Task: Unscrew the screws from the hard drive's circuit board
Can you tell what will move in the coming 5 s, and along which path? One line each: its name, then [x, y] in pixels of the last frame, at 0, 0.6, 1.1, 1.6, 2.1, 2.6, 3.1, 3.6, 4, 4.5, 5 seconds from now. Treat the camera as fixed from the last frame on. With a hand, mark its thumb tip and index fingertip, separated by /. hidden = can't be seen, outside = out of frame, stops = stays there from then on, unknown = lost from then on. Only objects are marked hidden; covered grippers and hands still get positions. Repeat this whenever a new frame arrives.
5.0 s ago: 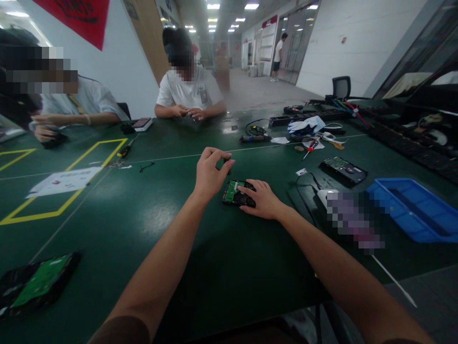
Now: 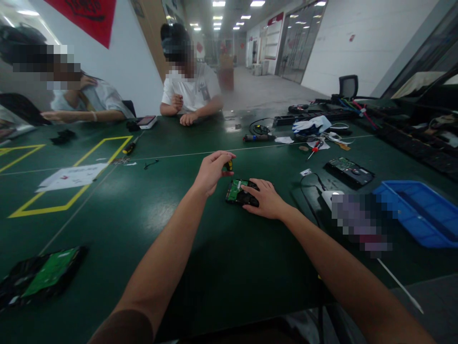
left hand: [232, 155]/[234, 157] [227, 155]/[233, 158] [227, 152]/[232, 156] [224, 153]/[227, 154] [222, 153]/[226, 155] [223, 151]/[225, 153] [223, 152]/[226, 154] [224, 151]/[227, 154] stops

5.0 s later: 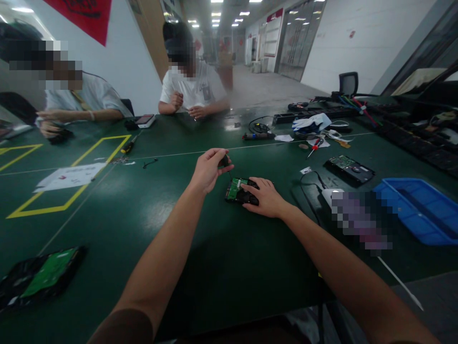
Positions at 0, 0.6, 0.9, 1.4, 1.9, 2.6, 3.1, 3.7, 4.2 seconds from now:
left hand: [226, 150]/[227, 153] [229, 150]/[233, 152] [220, 148]/[223, 152] [218, 146]/[221, 153] [223, 149]/[222, 153] [226, 153]/[227, 152] [231, 156]/[233, 151] [234, 159]/[237, 153] [237, 161]/[237, 154]

